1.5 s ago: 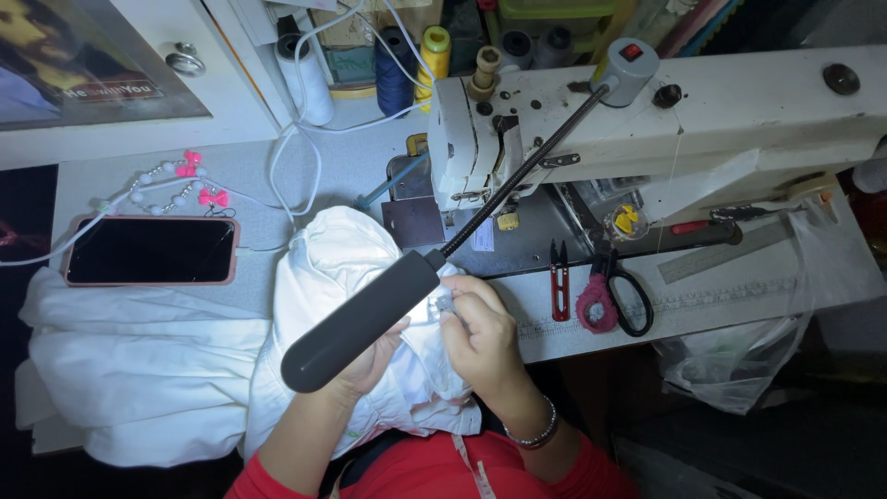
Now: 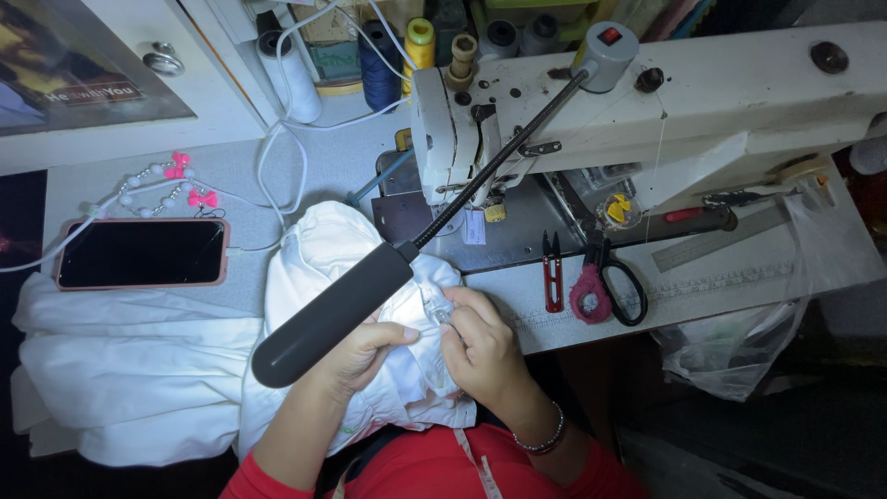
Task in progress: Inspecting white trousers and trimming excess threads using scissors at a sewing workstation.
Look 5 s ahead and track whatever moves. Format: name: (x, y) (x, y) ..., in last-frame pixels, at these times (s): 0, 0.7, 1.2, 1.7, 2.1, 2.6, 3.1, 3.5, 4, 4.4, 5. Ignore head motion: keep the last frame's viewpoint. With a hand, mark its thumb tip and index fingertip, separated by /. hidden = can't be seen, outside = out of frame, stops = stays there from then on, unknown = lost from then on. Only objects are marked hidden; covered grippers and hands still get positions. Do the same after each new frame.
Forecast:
white trousers: (277, 333) (264, 348) (265, 348) (267, 348) (268, 350) (279, 356) stops
small metal razor blade: (442, 312) (426, 293) (422, 287) (467, 274) (482, 253) (499, 230) stops
left hand: (424, 333)/(432, 283) (393, 307)/(387, 276) (388, 305)/(382, 272) (381, 299)/(377, 267) (381, 293)/(379, 260) (390, 291)/(382, 268) (398, 301)/(390, 267) (411, 308)/(414, 286) (419, 310)/(416, 263) (420, 309)/(419, 271) (426, 312)/(424, 301)
right hand: (447, 321)/(451, 331) (429, 298)/(429, 312) (423, 290)/(428, 306) (465, 273)/(463, 285) (502, 241)/(505, 226) (422, 366)/(423, 320) (440, 368)/(428, 331) (440, 361)/(429, 335) (444, 357)/(434, 326) (440, 340)/(438, 309) (456, 317)/(454, 284)

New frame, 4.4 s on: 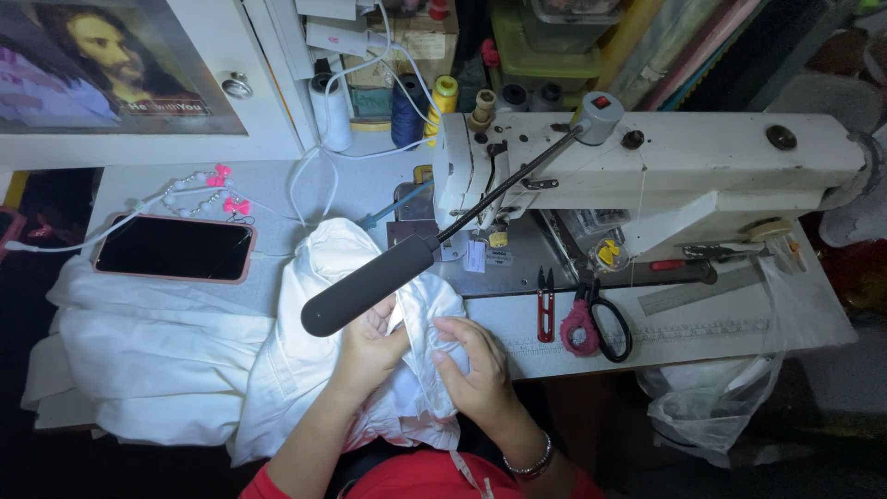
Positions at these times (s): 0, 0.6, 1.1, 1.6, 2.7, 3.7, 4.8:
small metal razor blade: (499, 258) (499, 258) (499, 258) (499, 258) hidden (496, 388) (441, 321)
left hand: (423, 321)/(426, 285) (427, 327)/(426, 316) (428, 330)/(427, 315) (423, 331)/(421, 305) (445, 328)/(417, 330) (434, 305)/(424, 320) (413, 301)/(413, 292)
right hand: (437, 353)/(439, 323) (455, 335)/(456, 302) (450, 341)/(460, 309) (471, 337)/(478, 304) (488, 323)/(487, 300) (509, 385)/(504, 379) (434, 328)/(440, 342)

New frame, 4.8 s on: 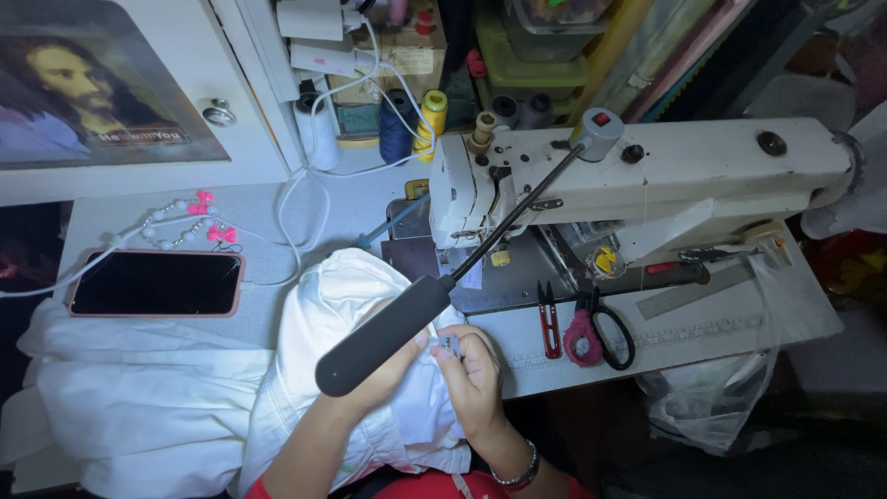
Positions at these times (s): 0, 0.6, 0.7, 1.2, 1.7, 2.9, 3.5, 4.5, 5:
white trousers: (291, 385) (287, 384) (286, 384) (282, 383) (283, 388) (278, 392) (283, 399) (281, 412) (282, 408)
small metal razor blade: (449, 344) (446, 343) (448, 341) (441, 338) (483, 358) (446, 353) (466, 358) (437, 374) (436, 376)
left hand: (418, 323)/(416, 313) (407, 323)/(404, 305) (404, 321)/(401, 302) (399, 318)/(392, 294) (398, 316)/(385, 285) (384, 365)/(370, 330) (398, 391)/(411, 362) (390, 395)/(402, 381) (390, 397)/(399, 386)
right hand: (440, 349)/(447, 363) (438, 346)/(446, 360) (442, 346)/(449, 361) (434, 343)/(441, 354) (472, 372)/(473, 377) (439, 364)/(428, 340) (459, 366)/(443, 341) (435, 382)/(435, 380) (434, 384)/(445, 391)

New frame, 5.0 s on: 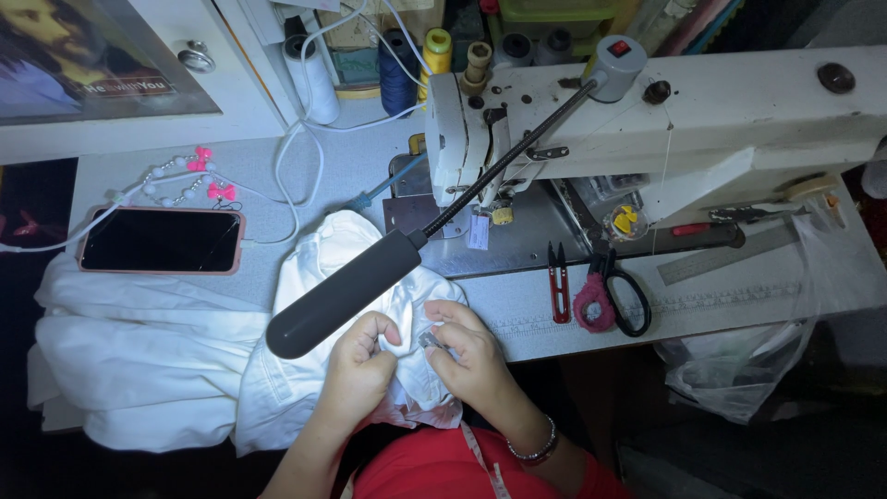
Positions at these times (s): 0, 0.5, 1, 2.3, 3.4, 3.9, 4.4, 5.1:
small metal razor blade: (430, 340) (430, 341) hidden (518, 243) stops
left hand: (387, 358)/(396, 348) (383, 360)/(393, 350) (388, 342)/(392, 301) (380, 350)/(369, 309) (435, 342)/(437, 333) (417, 357)/(425, 358) (415, 352)/(414, 344) (375, 340)/(355, 312)
right hand: (432, 347)/(442, 355) (432, 348)/(447, 359) (534, 261)/(529, 252) (396, 377)/(405, 345) (484, 345)/(490, 307) (480, 354)/(464, 333) (469, 357)/(449, 338) (369, 489)/(345, 461)

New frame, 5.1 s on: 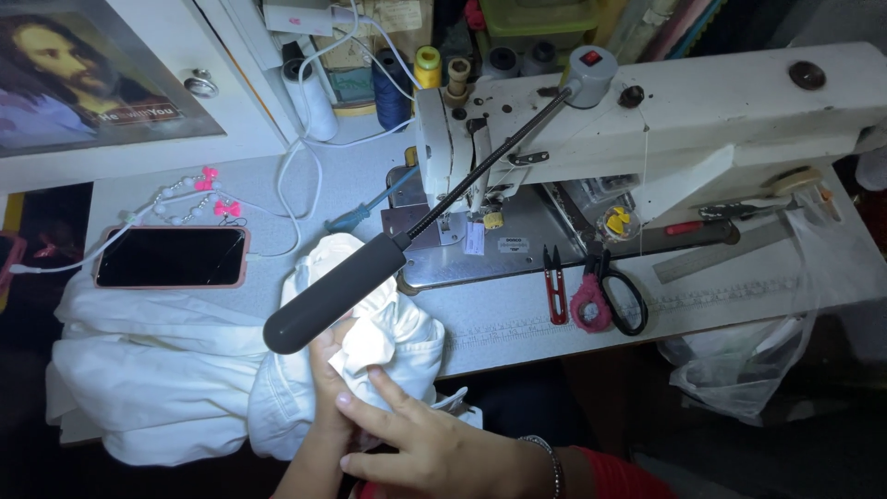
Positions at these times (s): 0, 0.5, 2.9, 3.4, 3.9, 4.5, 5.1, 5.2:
white trousers: (277, 365) (271, 363) (278, 369) (269, 367) (279, 369) (300, 368) (320, 366) (308, 362)
left hand: (377, 346)/(357, 319) (334, 341)/(325, 297) (361, 328)/(337, 307) (376, 332)/(363, 299) (394, 354)/(391, 316) (400, 315)/(379, 308) (213, 271)/(237, 264) (191, 368)/(195, 350)
right hand: (372, 489)/(348, 462) (430, 379)/(409, 350) unknown

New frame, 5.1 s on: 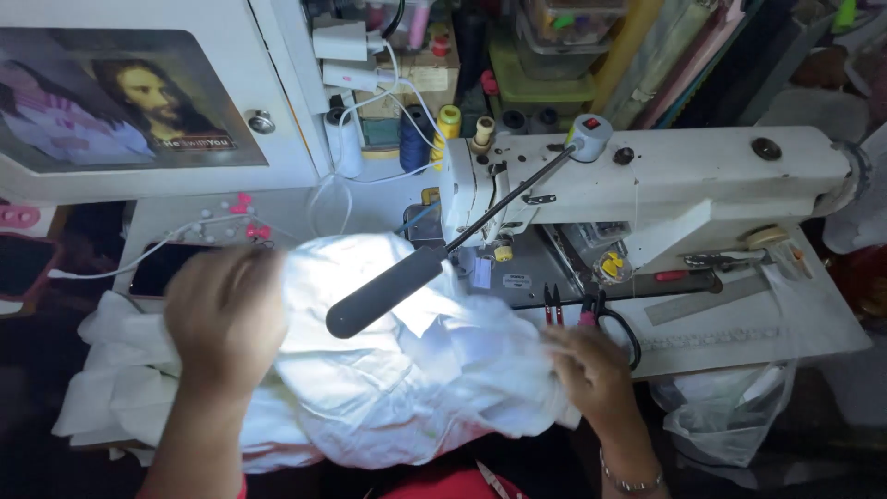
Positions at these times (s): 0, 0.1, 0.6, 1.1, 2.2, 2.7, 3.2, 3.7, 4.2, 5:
white trousers: (340, 363) (334, 354) (318, 358) (324, 364) (313, 358) (313, 356) (315, 357) (307, 362) (295, 359) (293, 352)
large scissors with pink-wrapped handle: (597, 313) (597, 313) (597, 313) (597, 313) (609, 362) (523, 446) (476, 438) (452, 436) (447, 433) (445, 429)
left hand: (262, 266)/(282, 262) (237, 347)/(244, 330) (325, 401)/(320, 383) (405, 363)/(407, 328) (399, 327)/(403, 307) (399, 329)/(414, 327) (402, 337)/(413, 313) (389, 360)/(400, 306) (377, 378)/(358, 340) (387, 391)/(348, 345)
right hand: (558, 349)/(547, 334) (574, 316)/(561, 302) (494, 359)/(471, 336) (486, 377)/(477, 362) (616, 427)/(630, 424) outside/(553, 493) outside outside outside outside/(462, 488)

